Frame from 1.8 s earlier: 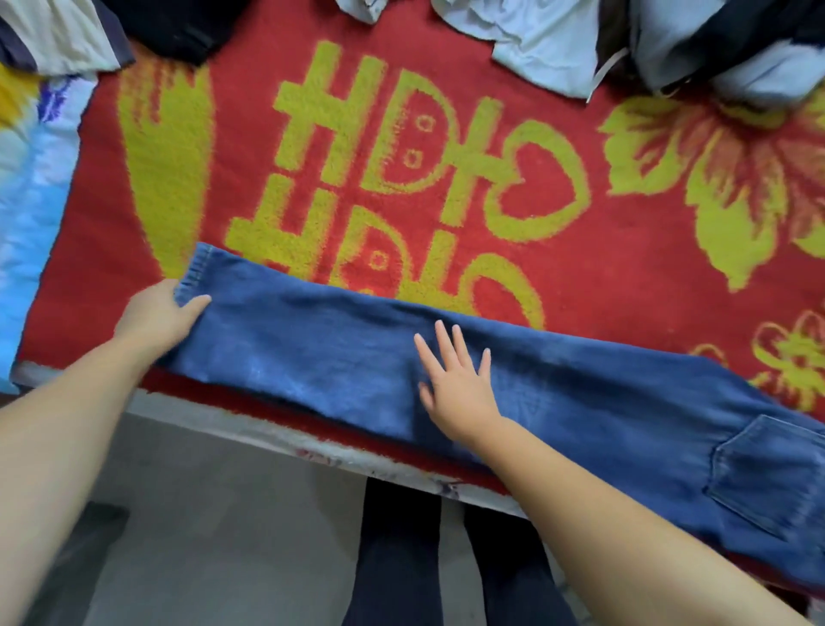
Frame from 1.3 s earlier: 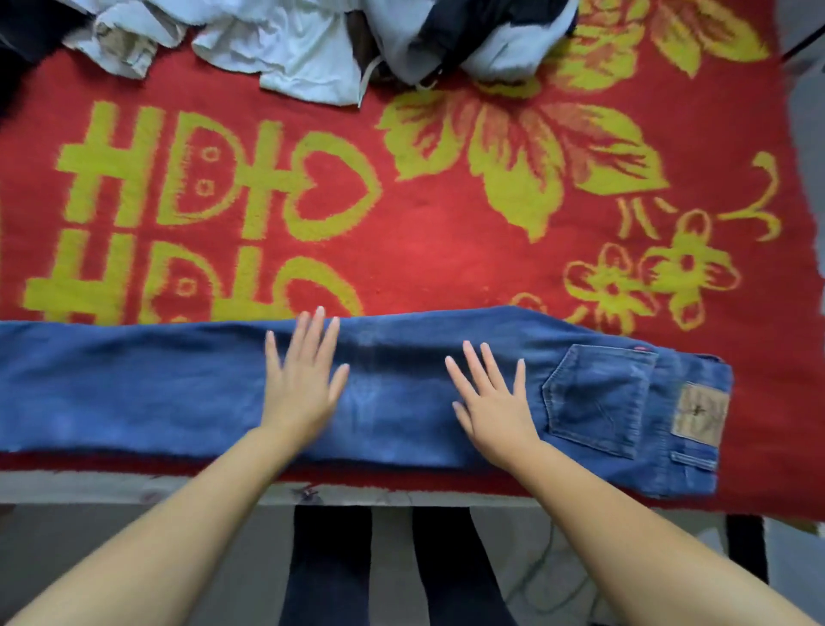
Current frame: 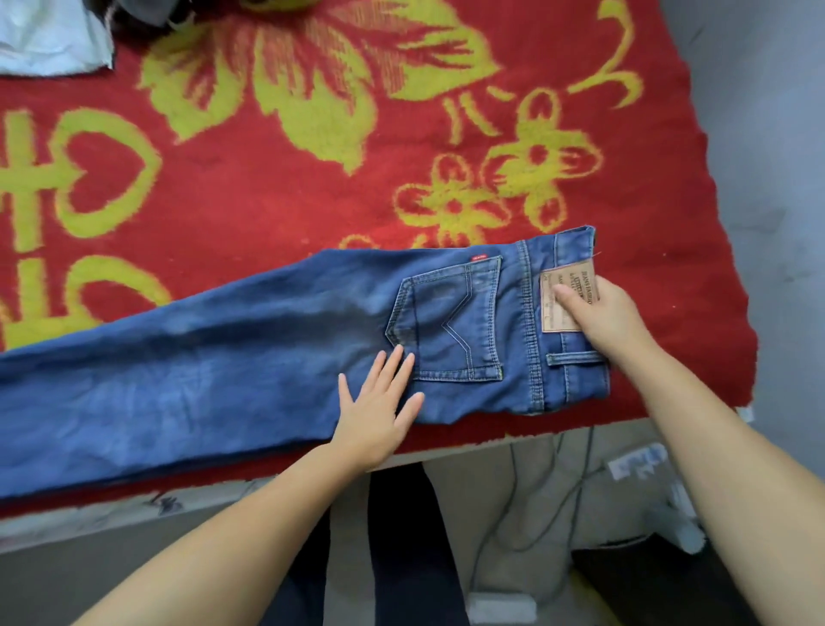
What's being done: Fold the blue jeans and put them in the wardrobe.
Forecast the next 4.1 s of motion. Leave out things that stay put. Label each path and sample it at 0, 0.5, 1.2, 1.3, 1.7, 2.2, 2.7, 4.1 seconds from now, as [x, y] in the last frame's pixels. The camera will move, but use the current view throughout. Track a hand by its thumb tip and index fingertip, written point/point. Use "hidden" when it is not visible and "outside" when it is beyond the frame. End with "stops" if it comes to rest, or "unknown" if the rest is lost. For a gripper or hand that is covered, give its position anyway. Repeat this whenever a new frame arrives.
blue jeans: [271, 361] [200, 373] [197, 381] [196, 381] [62, 401] [1, 409] outside outside
left hand: [422, 390]/[411, 349] [142, 309]/[211, 310] [266, 346]/[248, 308] [250, 358]/[235, 326] [138, 375]/[180, 384] outside outside outside
right hand: [556, 285]/[556, 286] [163, 379]/[200, 322] [342, 298]/[375, 255] [363, 300]/[385, 299] [50, 349]/[78, 313] [36, 425]/[52, 372] [43, 366]/[70, 359] outside

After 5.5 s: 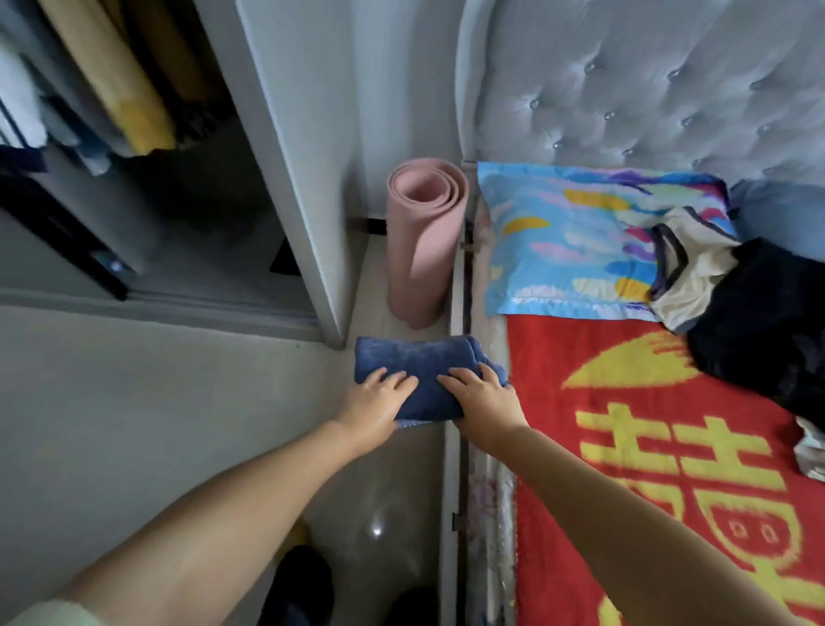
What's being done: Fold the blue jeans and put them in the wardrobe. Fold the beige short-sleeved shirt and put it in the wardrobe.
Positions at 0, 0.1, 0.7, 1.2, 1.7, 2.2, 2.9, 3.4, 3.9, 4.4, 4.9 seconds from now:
blue jeans: [425, 372] [369, 362] [40, 314] [124, 248] [171, 242] [173, 233] [166, 232] [119, 193] [119, 193] hidden hidden
left hand: [398, 411]/[413, 367] [344, 406]/[357, 362] [16, 424]/[41, 364] [119, 313]/[134, 284] [161, 256]/[169, 235] [154, 256]/[163, 243] [164, 256]/[179, 241] [173, 256]/[187, 247] [152, 230]/[172, 224] [268, 308]/[297, 299] [410, 340]/[440, 339]
right hand: [459, 405]/[439, 369] [406, 392]/[388, 357] [103, 341]/[81, 315] [170, 275]/[161, 262] [190, 252]/[182, 238] [182, 255]/[174, 237] [191, 263]/[185, 252] [197, 263]/[202, 259] [194, 247]/[207, 243] [313, 360]/[320, 358] [428, 449]/[438, 443]

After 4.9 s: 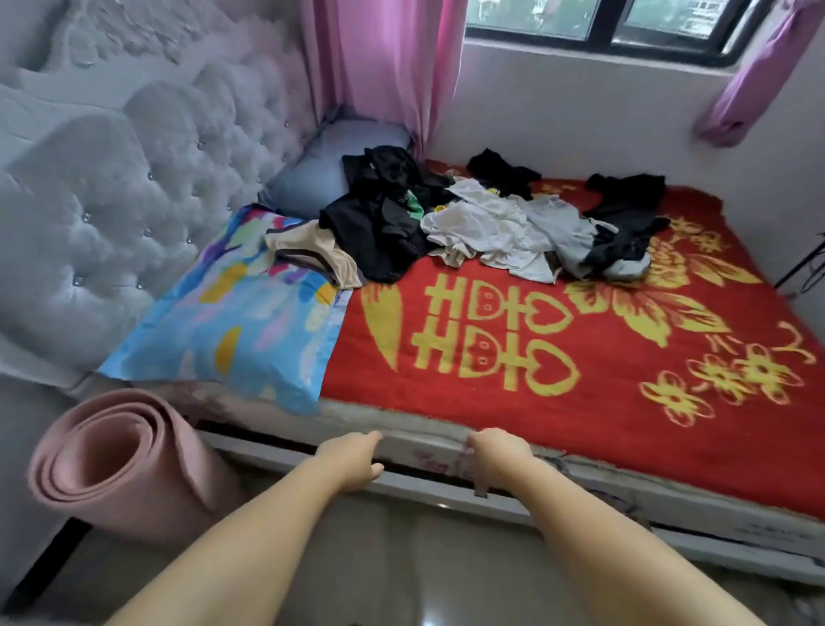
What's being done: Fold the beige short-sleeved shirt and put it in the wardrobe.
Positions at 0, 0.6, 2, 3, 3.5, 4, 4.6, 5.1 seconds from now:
beige shirt with dark trim: [313, 252] [313, 252] [312, 248] [454, 283] [544, 245] [626, 153] [594, 174] [599, 162]
left hand: [383, 458]/[381, 431] [380, 354]/[378, 341] [341, 257]/[337, 261] [500, 234]/[488, 238] [600, 145]/[601, 142] [689, 21]/[689, 25] [649, 95]/[654, 85] [589, 63]/[577, 68]
right hand: [484, 458]/[474, 452] [459, 349]/[451, 354] [345, 270]/[344, 270] [507, 228]/[506, 240] [613, 132]/[600, 140] outside/[676, 11] [709, 1]/outside [757, 16]/[752, 26]

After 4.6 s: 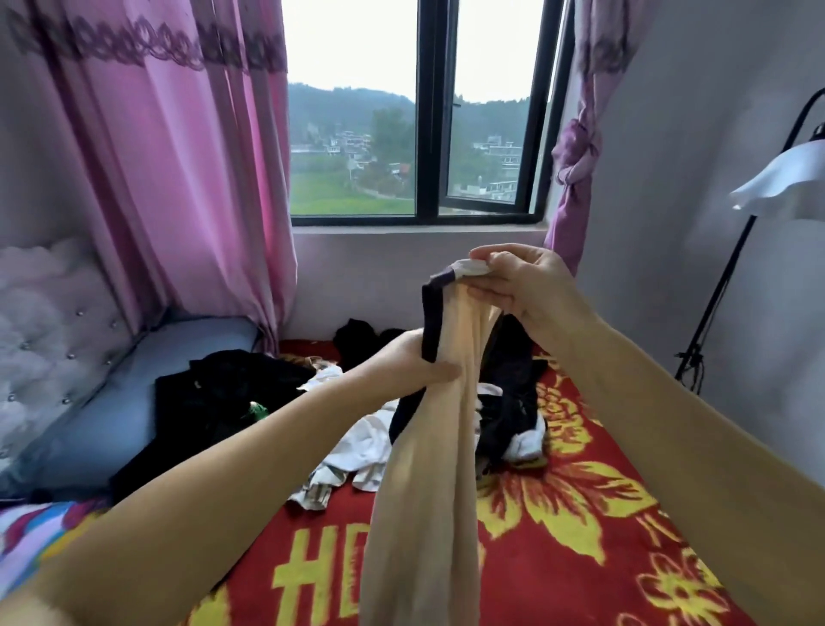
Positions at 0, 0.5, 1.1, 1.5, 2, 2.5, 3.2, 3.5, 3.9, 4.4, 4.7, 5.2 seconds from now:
beige shirt with dark trim: [432, 458] [449, 409] [452, 443] [428, 446] [435, 454] [524, 457] [442, 458] [464, 451] [490, 431] [480, 476] [426, 440] [478, 471]
left hand: [461, 369]/[463, 352] [376, 320]/[364, 327] [446, 275]/[446, 281] [426, 252]/[425, 265] [345, 328]/[360, 325] [354, 338]/[342, 351] [377, 299]/[394, 311] [457, 287]/[474, 293] [471, 299]/[472, 289] [465, 329]/[442, 334] [423, 273]/[415, 281] [441, 446]/[433, 440]
right hand: [488, 262]/[470, 259] [550, 258]/[550, 267] [453, 358]/[457, 340] [438, 405]/[430, 411] [538, 342]/[535, 351] [556, 285]/[545, 301] [520, 287]/[510, 305] [447, 278]/[457, 297] [501, 273]/[472, 265] [512, 322]/[523, 338] [483, 275]/[482, 287] [507, 425]/[499, 435]

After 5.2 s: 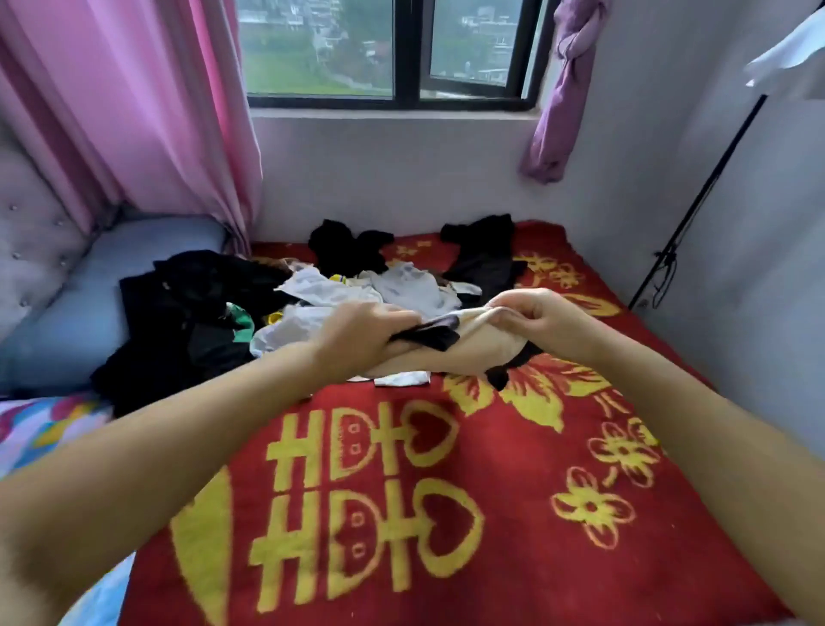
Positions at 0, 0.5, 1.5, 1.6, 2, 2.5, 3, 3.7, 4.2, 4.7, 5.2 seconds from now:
beige shirt with dark trim: [458, 346] [452, 541] [435, 470] [433, 474] [434, 477] [435, 476] [436, 475] [434, 485] [444, 546] [437, 514] [437, 514]
left hand: [420, 332]/[413, 329] outside [410, 420]/[399, 394] [412, 464]/[394, 435] [398, 539]/[391, 549] [387, 543]/[390, 558] [387, 545]/[385, 570] [392, 567]/[404, 544] [395, 606]/[401, 614] [382, 484]/[383, 487] [372, 482]/[374, 502]
right hand: [488, 312]/[479, 322] outside [452, 412]/[456, 394] [446, 465]/[450, 437] [487, 504]/[501, 484] [515, 538]/[503, 533] [515, 550]/[498, 539] [489, 558]/[455, 526] [519, 594]/[497, 616] [474, 467]/[475, 458] [481, 465]/[481, 475]

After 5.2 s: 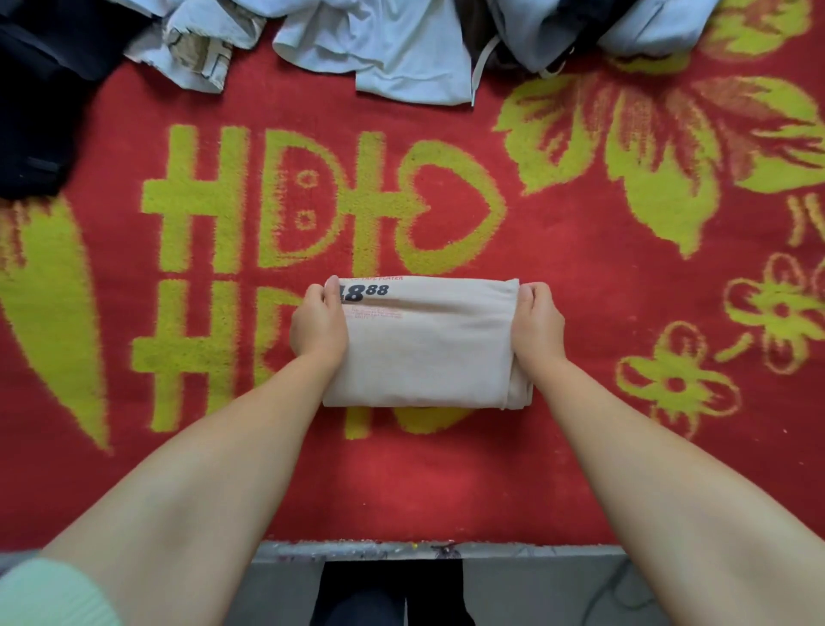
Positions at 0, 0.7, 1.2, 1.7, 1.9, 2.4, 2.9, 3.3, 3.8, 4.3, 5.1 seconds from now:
beige shirt with dark trim: [428, 343] [426, 353] [429, 348] [426, 346] [425, 350] [426, 345] [409, 410] outside outside outside outside
left hand: [325, 276]/[329, 304] [327, 340]/[311, 332] [366, 315]/[353, 278] [404, 376]/[397, 332] [354, 381]/[338, 335] [370, 391]/[403, 347] [342, 457]/[377, 388] outside outside outside outside
right hand: [527, 284]/[519, 295] [520, 348]/[539, 310] [495, 318]/[506, 282] [447, 363]/[453, 319] [498, 379]/[514, 329] [468, 384]/[441, 340] [489, 427]/[430, 382] outside outside outside outside

